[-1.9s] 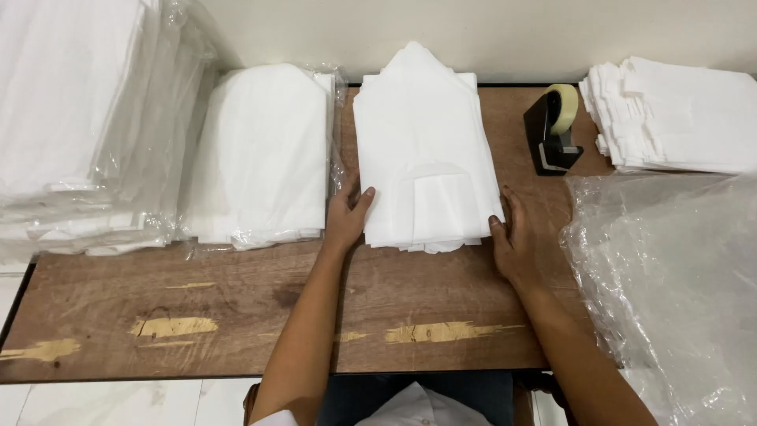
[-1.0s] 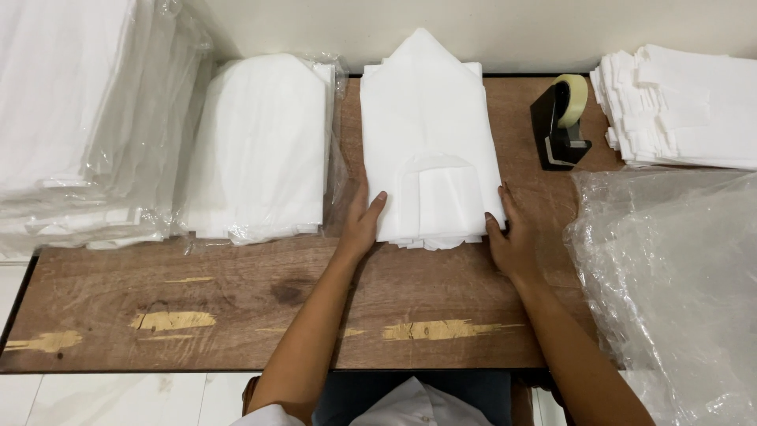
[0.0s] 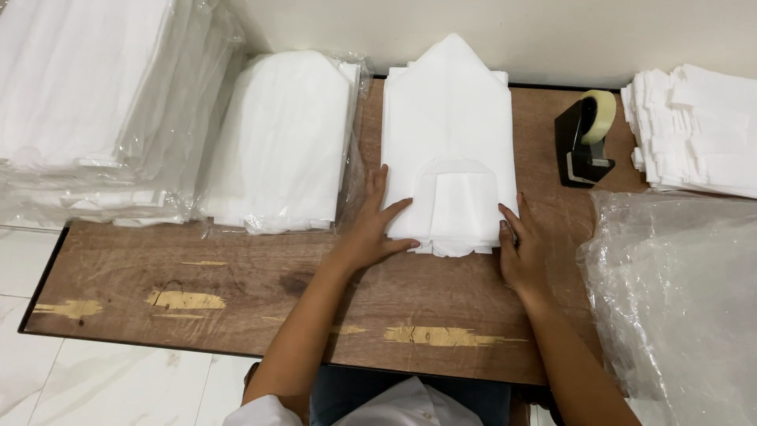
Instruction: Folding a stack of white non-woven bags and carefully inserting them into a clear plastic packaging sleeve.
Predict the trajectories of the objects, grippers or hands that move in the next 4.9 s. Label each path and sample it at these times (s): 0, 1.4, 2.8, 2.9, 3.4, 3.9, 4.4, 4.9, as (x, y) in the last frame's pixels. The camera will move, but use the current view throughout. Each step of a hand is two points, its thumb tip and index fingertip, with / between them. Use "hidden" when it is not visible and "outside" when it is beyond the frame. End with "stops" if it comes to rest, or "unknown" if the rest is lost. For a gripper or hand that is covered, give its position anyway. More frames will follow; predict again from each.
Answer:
stack of white non-woven bags: (450, 151) (452, 133) (450, 134) (449, 134) (451, 139) (450, 150) (450, 149) (447, 133)
left hand: (419, 246)/(412, 203) (412, 192)/(405, 194) (407, 194)/(403, 201) (406, 194)/(403, 201) (404, 201)/(400, 208) (399, 207)/(415, 213) (415, 216)/(416, 212) (382, 174)/(390, 181)
right hand: (506, 224)/(499, 206) (504, 241)/(510, 235) (466, 240)/(522, 205) (472, 245)/(507, 220) (463, 280)/(483, 258) (489, 200)/(506, 189) (503, 194)/(532, 180) (516, 217)/(519, 237)

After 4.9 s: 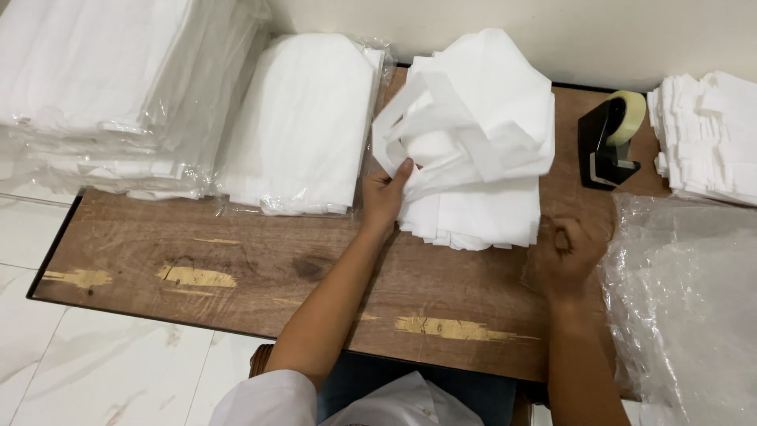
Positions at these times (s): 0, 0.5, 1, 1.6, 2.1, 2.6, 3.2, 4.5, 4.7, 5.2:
stack of white non-woven bags: (475, 123) (477, 123) (481, 137) (482, 141) (476, 140) (474, 125) (469, 123) (480, 136) (478, 135) (478, 119)
left hand: (405, 160)/(412, 169) (406, 158)/(412, 163) (434, 195)/(432, 193) (442, 214)/(442, 213) (447, 236)/(443, 213) (398, 162)/(405, 173) (388, 155)/(397, 161) (453, 222)/(448, 209) (438, 192)/(441, 194) (406, 169)/(413, 174)
right hand: (544, 212)/(544, 232) (475, 235)/(488, 194) (475, 272)/(515, 219) (492, 240)/(512, 208) (508, 208)/(543, 183) (513, 214)/(525, 218) (464, 253)/(507, 187) (498, 220)/(523, 194) (576, 223)/(582, 233) (484, 229)/(510, 190)

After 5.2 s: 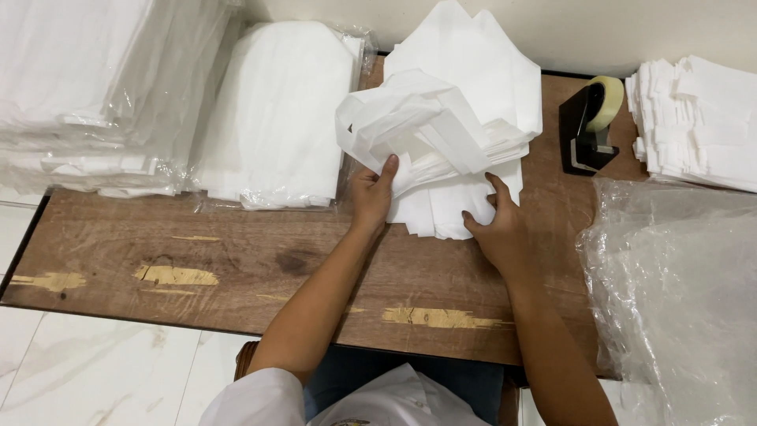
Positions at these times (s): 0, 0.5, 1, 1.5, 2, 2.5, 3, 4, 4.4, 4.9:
stack of white non-woven bags: (459, 106) (455, 119) (458, 124) (458, 112) (459, 104) (458, 102) (464, 126) stops
left hand: (389, 159)/(395, 165) (410, 175)/(414, 174) (418, 189)/(421, 207) (420, 160)/(418, 164) (413, 113)/(412, 126) (407, 118)/(408, 129) (441, 193)/(443, 188) (441, 221)/(434, 207) (442, 221)/(427, 211) (444, 219)/(431, 204)
right hand: (467, 217)/(492, 177) (483, 281)/(479, 220) (500, 175)/(509, 152) (574, 170)/(576, 180) (471, 215)/(496, 175) (477, 222)/(516, 170) (499, 232)/(500, 202) (486, 220)/(536, 162) (482, 210)/(512, 197) (488, 206)/(511, 196)

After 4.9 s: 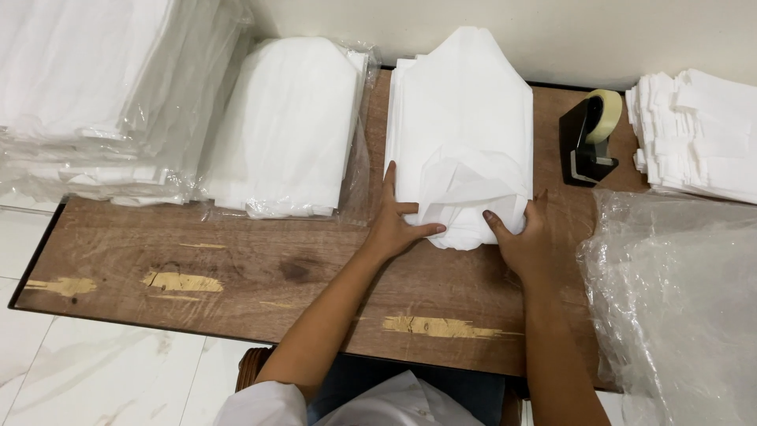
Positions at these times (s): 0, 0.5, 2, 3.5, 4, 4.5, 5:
left hand: (443, 231)/(431, 215) (446, 235)/(432, 216) (440, 215)/(414, 202) (412, 273)/(415, 205) (427, 238)/(417, 216) (423, 217)/(413, 218) (423, 208)/(412, 214)
right hand: (486, 218)/(509, 209) (487, 218)/(506, 207) (482, 216)/(515, 202) (484, 216)/(519, 205) (478, 216)/(515, 201) (485, 202)/(538, 182) (483, 206)/(507, 191)

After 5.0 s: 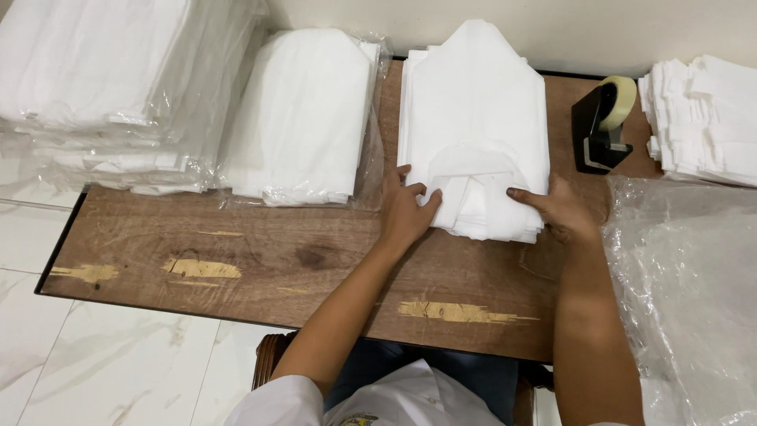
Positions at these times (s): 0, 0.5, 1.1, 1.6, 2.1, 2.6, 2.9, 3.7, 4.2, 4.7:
stack of white non-woven bags: (478, 136) (478, 137) (479, 138) (493, 125) (486, 51) (563, 102) (602, 122) (597, 100) (480, 111) (478, 124)
left hand: (437, 193)/(426, 200) (437, 186)/(436, 171) (464, 225)/(474, 189) (458, 163)/(474, 142) (415, 63)/(404, 69) (528, 138)/(513, 117) (509, 219)/(537, 180) (511, 163)/(514, 105) (445, 149)/(423, 132) (440, 165)/(410, 132)
right hand: (497, 190)/(521, 176) (498, 195)/(535, 181) (505, 176)/(534, 166) (522, 127)/(549, 118) (550, 138)/(524, 163) (596, 152)/(611, 118) (632, 195)/(655, 147) (638, 160)/(657, 130) (515, 151)/(529, 135) (517, 160)/(546, 135)

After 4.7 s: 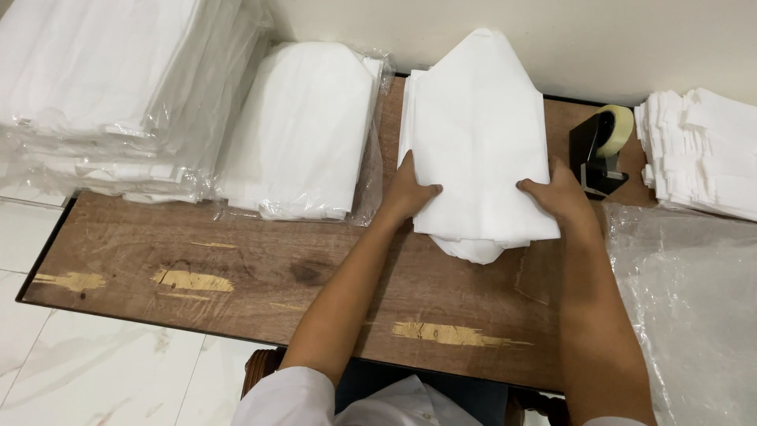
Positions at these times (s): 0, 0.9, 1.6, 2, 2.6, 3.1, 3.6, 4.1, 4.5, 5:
stack of white non-woven bags: (480, 147) (470, 165) (471, 170) (472, 167) (471, 165) (469, 162) stops
left hand: (441, 186)/(411, 151) (422, 185)/(400, 165) (430, 268)/(432, 221) (428, 267)/(438, 227) (427, 256)/(437, 225) (421, 247)/(433, 226) (420, 238)/(427, 213) (408, 242)/(418, 210) (394, 214)/(393, 186) (413, 218)/(400, 186)
right hand: (517, 184)/(546, 159) (503, 199)/(535, 187) (501, 281)/(504, 224) (507, 273)/(504, 225) (509, 263)/(509, 216) (504, 255)/(504, 218) (502, 244)/(506, 215) (508, 271)/(524, 210) (509, 227)/(536, 203) (506, 231)/(532, 206)

